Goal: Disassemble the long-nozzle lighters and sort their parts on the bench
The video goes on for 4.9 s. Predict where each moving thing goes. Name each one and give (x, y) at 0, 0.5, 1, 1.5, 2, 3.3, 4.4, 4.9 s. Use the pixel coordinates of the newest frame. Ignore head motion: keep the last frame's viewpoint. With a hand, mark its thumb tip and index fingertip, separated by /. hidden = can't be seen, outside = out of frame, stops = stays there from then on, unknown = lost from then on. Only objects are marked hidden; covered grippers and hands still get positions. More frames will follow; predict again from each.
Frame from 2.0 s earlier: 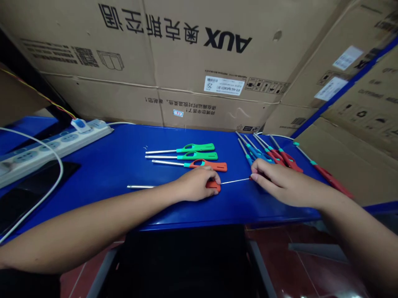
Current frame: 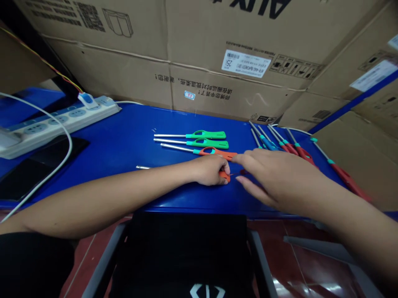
thin screwdriver: (236, 175) (233, 175) (236, 176) (242, 174) (268, 173) (268, 185) (261, 184) (260, 184)
orange long-nozzle lighter: (203, 175) (203, 174) (203, 174) (202, 173) (202, 173) (191, 174) stops
left hand: (227, 183)/(227, 177) (227, 184)/(226, 176) (225, 183)/(227, 174) (226, 182)/(227, 174) (227, 181)/(227, 173) (231, 165)/(224, 163) (154, 127)/(153, 124) (156, 131)/(155, 129)
right hand: (242, 176)/(236, 166) (249, 178)/(236, 174) (248, 185)/(240, 181) (249, 180)/(243, 171) (278, 180)/(273, 175) (275, 190)/(272, 187) (266, 187)/(263, 184) (266, 188)/(262, 185)

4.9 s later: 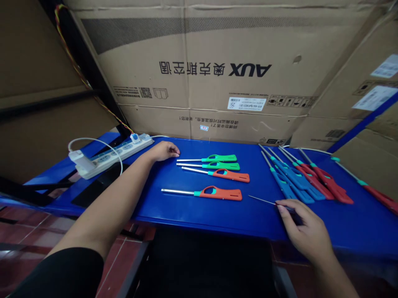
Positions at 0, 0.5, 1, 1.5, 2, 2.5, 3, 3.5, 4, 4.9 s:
orange long-nozzle lighter: (208, 193) (208, 193) (208, 192) (219, 183) (223, 199) (222, 200) (222, 200) (222, 200) (222, 200) (221, 204)
orange long-nozzle lighter: (220, 174) (220, 174) (220, 174) (220, 174) (223, 185) (223, 186) (223, 186) (223, 186) (222, 184) (218, 184)
green long-nozzle lighter: (213, 166) (213, 166) (213, 166) (214, 165) (218, 176) (216, 176) (216, 176) (220, 173) (216, 175) (216, 175)
green long-nozzle lighter: (211, 158) (211, 158) (211, 158) (211, 158) (215, 167) (217, 164) (219, 166) (214, 165) stops
left hand: (179, 156)/(179, 155) (177, 154)/(178, 153) (179, 150)/(178, 152) (217, 167)/(218, 154) (228, 193)/(228, 174) (215, 169)/(217, 163) (217, 166)/(218, 165) (215, 175)/(218, 172) (220, 183)/(217, 181) (221, 208)/(223, 198)
right hand: (280, 207)/(276, 205) (278, 207)/(278, 202) (235, 203)/(231, 192) (241, 171)/(237, 170) (237, 171)/(231, 169) (238, 171)/(233, 167) (239, 168)/(239, 169) (240, 181)/(244, 176) (244, 189)/(244, 190) (242, 212)/(243, 201)

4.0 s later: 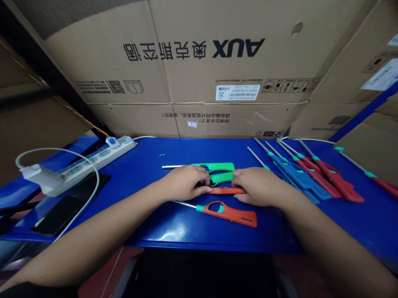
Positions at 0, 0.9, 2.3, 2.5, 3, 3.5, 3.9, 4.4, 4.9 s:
orange long-nozzle lighter: (214, 209) (212, 214) (208, 215) (207, 220) (206, 224) (206, 225) (205, 224) (208, 220) (209, 213)
orange long-nozzle lighter: (213, 190) (207, 193) stops
left hand: (210, 190)/(208, 188) (211, 222)/(214, 209) (202, 232)/(202, 212) (202, 235)/(203, 216) (207, 237)/(210, 222) (203, 237)/(209, 219) (191, 229)/(196, 218) (177, 217)/(182, 215) (196, 193)/(196, 186)
right hand: (238, 194)/(240, 195) (236, 224)/(238, 211) (235, 225)/(229, 217) (232, 229)/(229, 219) (233, 233)/(229, 222) (232, 232)/(229, 223) (206, 244)/(203, 221) (204, 234)/(203, 217) (213, 199)/(212, 192)

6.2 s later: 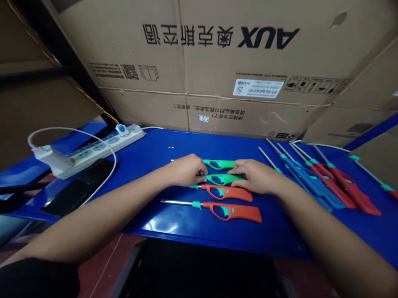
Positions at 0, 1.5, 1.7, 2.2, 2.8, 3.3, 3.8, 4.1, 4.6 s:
green long-nozzle lighter: (215, 179) (212, 169) (212, 169) (209, 170) (233, 134) (223, 169) (234, 240) (226, 233) (197, 132)
left hand: (204, 180)/(201, 183) (207, 170)/(200, 167) (210, 173)/(199, 169) (204, 174)/(194, 170) (193, 133)/(193, 133) (218, 174)/(209, 178) (212, 247)/(207, 245) (215, 238)/(204, 236) (197, 131)/(203, 142)
right hand: (233, 185)/(227, 176) (233, 177)/(223, 170) (236, 176)/(224, 175) (231, 177)/(233, 188) (244, 145)/(230, 156) (226, 179)/(228, 169) (233, 254)/(247, 252) (252, 253)/(264, 256) (237, 152)/(231, 148)

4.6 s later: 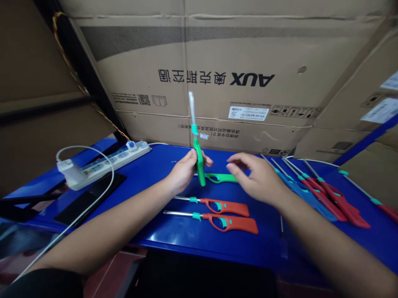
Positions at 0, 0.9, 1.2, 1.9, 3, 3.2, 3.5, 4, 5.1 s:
green long-nozzle lighter: (198, 149) (206, 191) (203, 190) (203, 190) (203, 190) (203, 190) (203, 190) (203, 190) (207, 193)
left hand: (197, 148)/(202, 157) (201, 167)/(201, 166) (207, 180)/(205, 176) (212, 180)/(203, 174) (202, 182)/(204, 178) (203, 180)/(206, 178) (202, 179)/(204, 177) (203, 179)/(203, 176) (203, 194)/(208, 191)
right hand: (231, 166)/(227, 163) (226, 190)/(224, 186) (227, 181)/(224, 175) (229, 182)/(226, 185) (229, 187)/(222, 182) (230, 189)/(227, 185) (226, 184)/(223, 181) (232, 174)/(229, 174) (228, 203)/(226, 199)

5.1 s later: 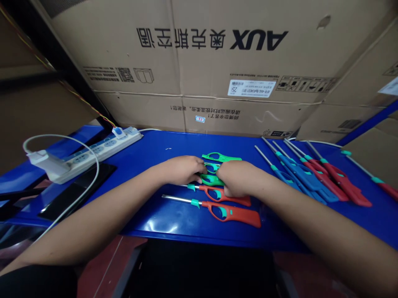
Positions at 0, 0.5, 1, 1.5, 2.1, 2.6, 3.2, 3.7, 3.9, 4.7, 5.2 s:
green lighter casing half: hidden hidden (218, 179) (220, 176) (223, 195) (220, 191) (222, 191) (234, 184) (234, 209) (224, 208) (219, 219)
orange lighter casing half: hidden hidden hidden hidden hidden hidden hidden (231, 174) (225, 197) (218, 201) (211, 219)
left hand: (201, 181)/(206, 178) (198, 183)/(204, 178) (198, 182)/(201, 177) (199, 179)/(201, 175) (195, 193)/(197, 191) (195, 190)/(196, 190) (195, 190)/(192, 191) (197, 190)/(196, 185) (198, 212)/(201, 202) (200, 212)/(195, 208) (199, 208)/(196, 208)
right hand: (228, 189)/(226, 185) (228, 189)/(225, 183) (230, 187)/(225, 178) (228, 182)/(219, 174) (237, 203)/(235, 200) (234, 208)/(230, 197) (233, 205)/(229, 193) (242, 197)/(238, 195) (242, 217)/(233, 205) (238, 230)/(236, 213) (241, 225)/(236, 218)

